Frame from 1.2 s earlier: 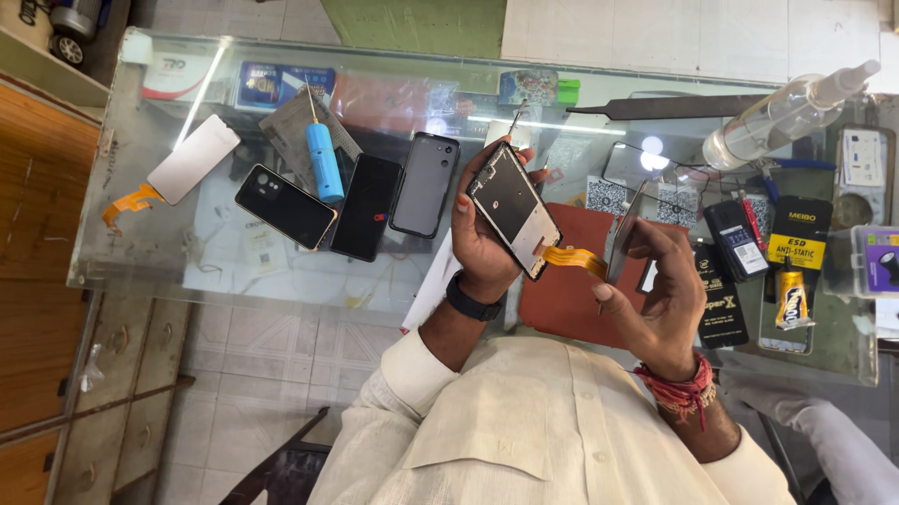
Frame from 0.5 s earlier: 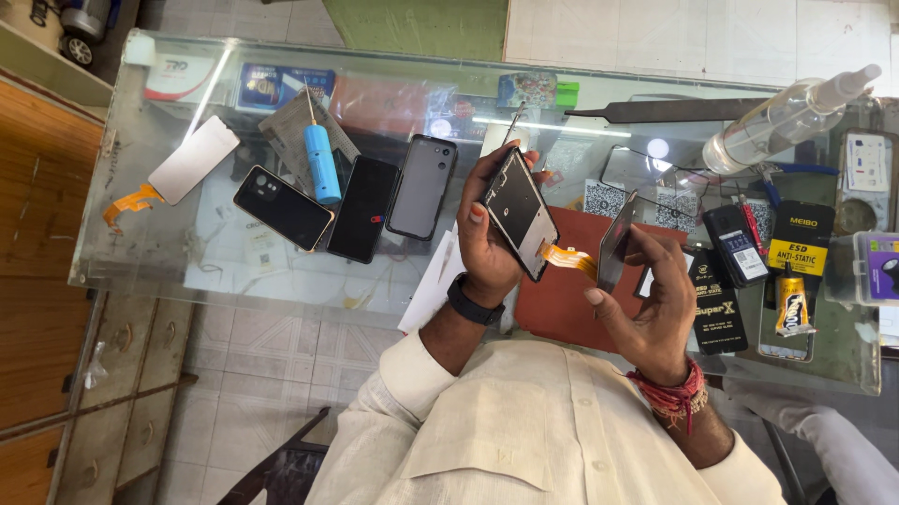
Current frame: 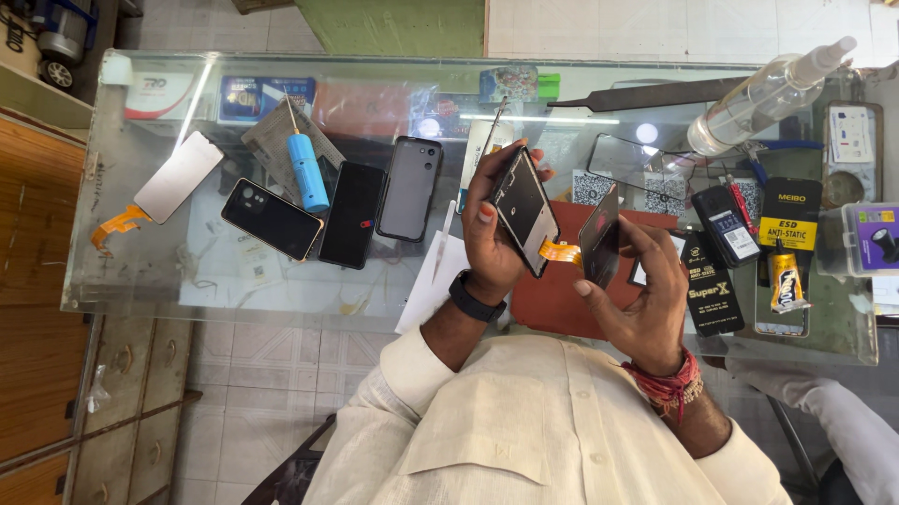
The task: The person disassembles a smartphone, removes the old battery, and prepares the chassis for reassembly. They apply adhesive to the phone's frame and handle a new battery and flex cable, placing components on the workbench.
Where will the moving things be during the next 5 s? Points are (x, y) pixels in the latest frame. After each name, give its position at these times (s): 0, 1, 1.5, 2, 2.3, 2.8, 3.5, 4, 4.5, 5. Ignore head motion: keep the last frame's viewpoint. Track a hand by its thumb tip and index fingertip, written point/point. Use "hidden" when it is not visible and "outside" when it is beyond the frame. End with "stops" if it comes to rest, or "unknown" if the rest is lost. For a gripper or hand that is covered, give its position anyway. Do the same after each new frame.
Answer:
black smartphone chassis: (525, 210) (546, 215) (556, 217) (567, 216) (570, 217) (577, 220) (586, 225) stops
black display panel with orange flex cable: (600, 241) (603, 235) (602, 233) (600, 230) (605, 229) (608, 223) (614, 220) (613, 218) (607, 222) (603, 222)
left hand: (481, 205)/(516, 145) (515, 206)/(547, 150) (525, 197)/(556, 150) (545, 193)/(573, 152) (546, 190)/(574, 152) (552, 192)/(578, 155) (569, 201)/(592, 161) stops
right hand: (574, 281)/(619, 217) (577, 277)/(615, 217) (577, 271)/(614, 216) (577, 265)/(613, 213) (580, 262)/(616, 211) (579, 259)/(615, 210) (586, 259)/(622, 208) (584, 257)/(621, 207) (579, 265)/(616, 212) (576, 262)/(611, 211)

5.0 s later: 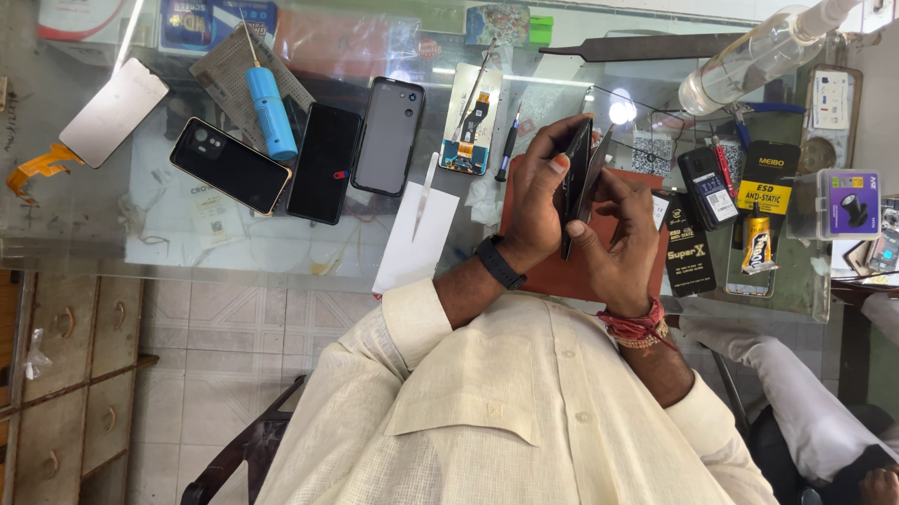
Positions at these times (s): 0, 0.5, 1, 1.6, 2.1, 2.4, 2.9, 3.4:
right hand: (563, 223)/(601, 170) (563, 228)/(602, 170) (567, 225)/(610, 167) (567, 224)/(613, 165) (565, 224)/(613, 165) (563, 222)/(616, 164) (558, 220)/(618, 158) (555, 223)/(622, 158)

